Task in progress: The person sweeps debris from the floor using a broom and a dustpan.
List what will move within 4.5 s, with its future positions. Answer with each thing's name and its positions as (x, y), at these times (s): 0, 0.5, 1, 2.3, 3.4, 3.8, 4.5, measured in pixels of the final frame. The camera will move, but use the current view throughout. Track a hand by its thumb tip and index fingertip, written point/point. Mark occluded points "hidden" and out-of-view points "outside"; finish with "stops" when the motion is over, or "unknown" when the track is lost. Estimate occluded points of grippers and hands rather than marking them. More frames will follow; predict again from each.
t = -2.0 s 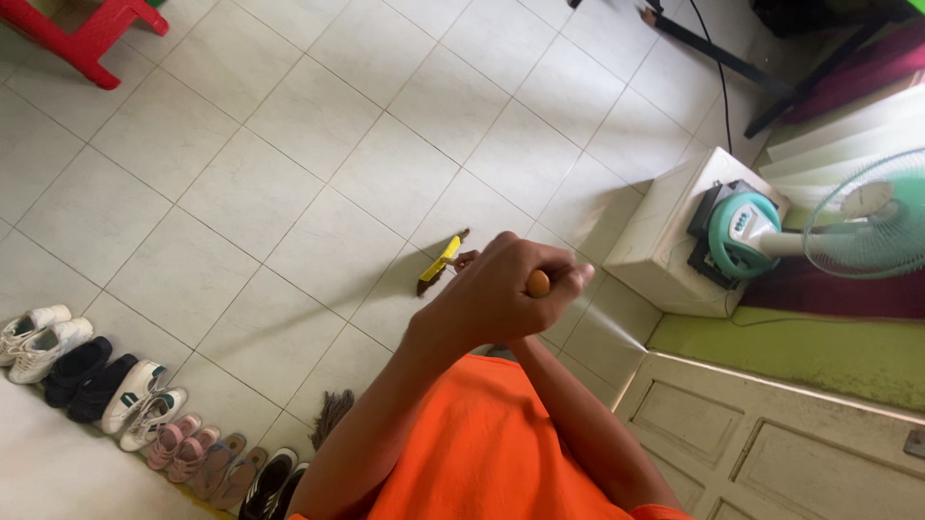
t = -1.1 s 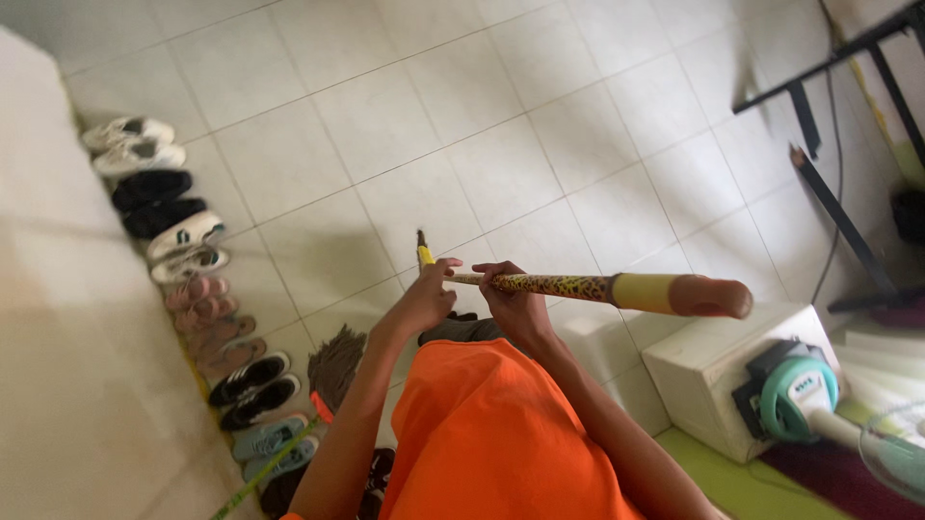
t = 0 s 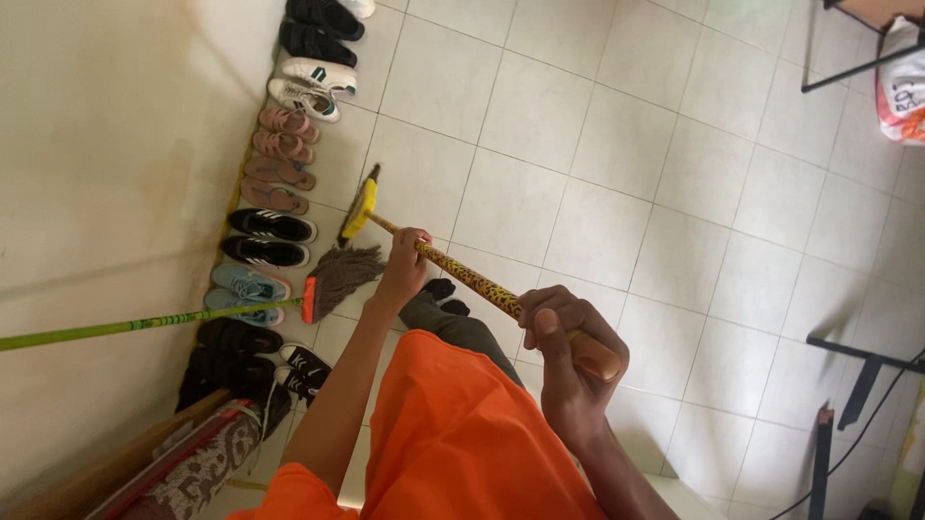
yellow broom with leopard-print handle: (434, 256) (415, 220) (418, 212) (434, 198) (429, 248) (425, 258) (436, 287)
left hand: (420, 252)/(427, 241) (410, 216)/(417, 202) (418, 213)/(426, 202) (441, 202)/(439, 184) (432, 255)/(424, 232) (430, 263)/(419, 240) (443, 278)/(426, 261)
right hand: (546, 310)/(543, 343) (543, 297)/(530, 321) (541, 315)/(532, 340) (523, 291)/(500, 311) (520, 293)/(509, 324) (510, 295)/(507, 332) (492, 347)/(494, 368)

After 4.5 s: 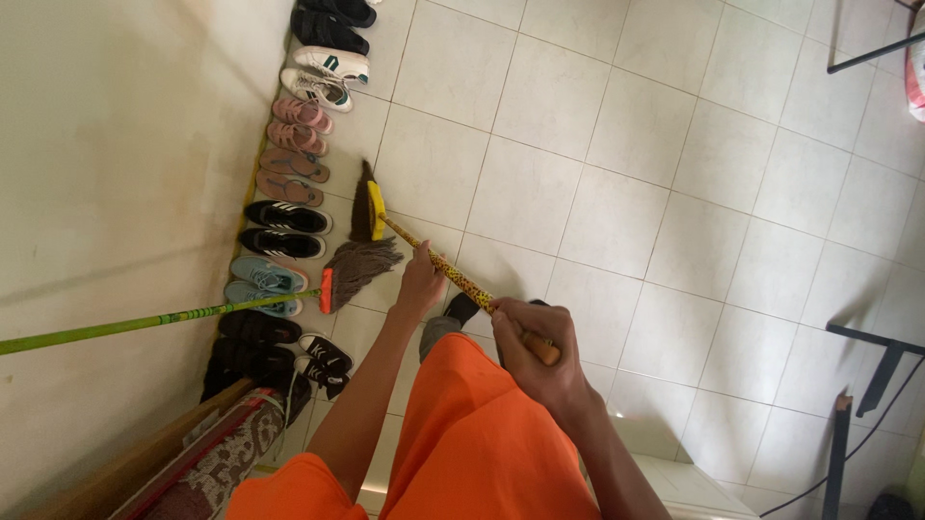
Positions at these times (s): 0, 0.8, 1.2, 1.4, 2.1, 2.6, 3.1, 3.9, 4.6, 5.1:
yellow broom with leopard-print handle: (439, 263) (505, 285) (524, 293) (510, 295) (469, 307) (456, 294) (478, 300) (482, 315) (492, 315) (499, 248)
left hand: (444, 258)/(427, 241) (502, 283)/(486, 266) (521, 297)/(508, 278) (508, 298)/(494, 280) (463, 312)/(452, 286) (448, 300)/(436, 272) (474, 293)/(455, 269) (471, 307)/(463, 286) (472, 312)/(469, 295) (483, 254)/(473, 240)
right hand: (500, 313)/(503, 333) (575, 359)/(591, 395) (633, 382)/(650, 423) (639, 376)/(622, 389) (583, 354)/(601, 388) (567, 353)/(575, 380) (568, 349)/(573, 377) (623, 378)/(642, 419) (602, 333)/(615, 366) (591, 263)/(607, 292)

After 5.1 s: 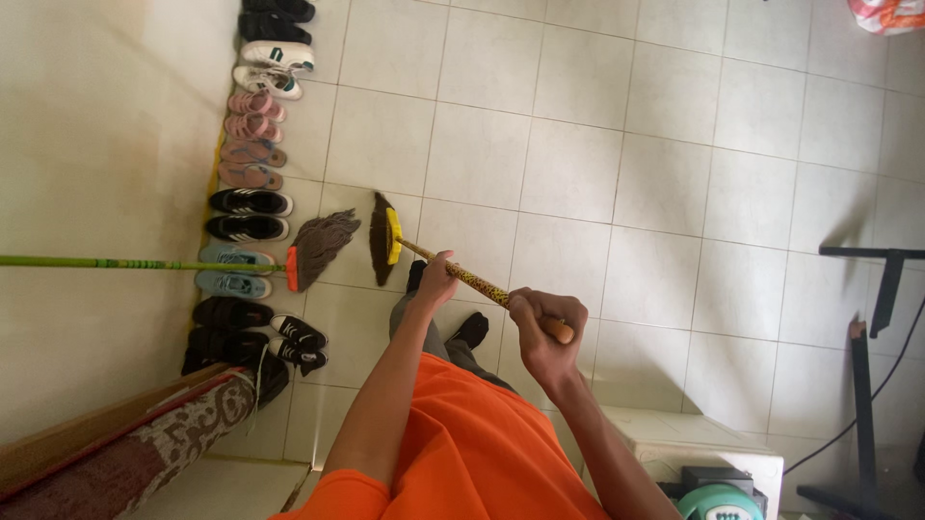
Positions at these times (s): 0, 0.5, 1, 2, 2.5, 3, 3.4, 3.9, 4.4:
yellow broom with leopard-print handle: (455, 270) (457, 238) (475, 196) (405, 77) (387, 44) (384, 55) (381, 45) (397, 57) (358, 61)
left hand: (458, 267)/(448, 253) (460, 251)/(459, 231) (480, 213)/(485, 197) (422, 121)/(419, 107) (408, 96)/(393, 69) (402, 109)/(397, 90) (408, 95)/(405, 74) (424, 109)/(431, 104) (384, 117)/(393, 105)
right hand: (520, 298)/(540, 329) (513, 254)/(517, 278) (494, 191)/(519, 221) (473, 15)/(476, 65) outside/(435, 37) (403, 6)/(395, 51) outside/(367, 29) outside/(371, 6) outside/(318, 19)

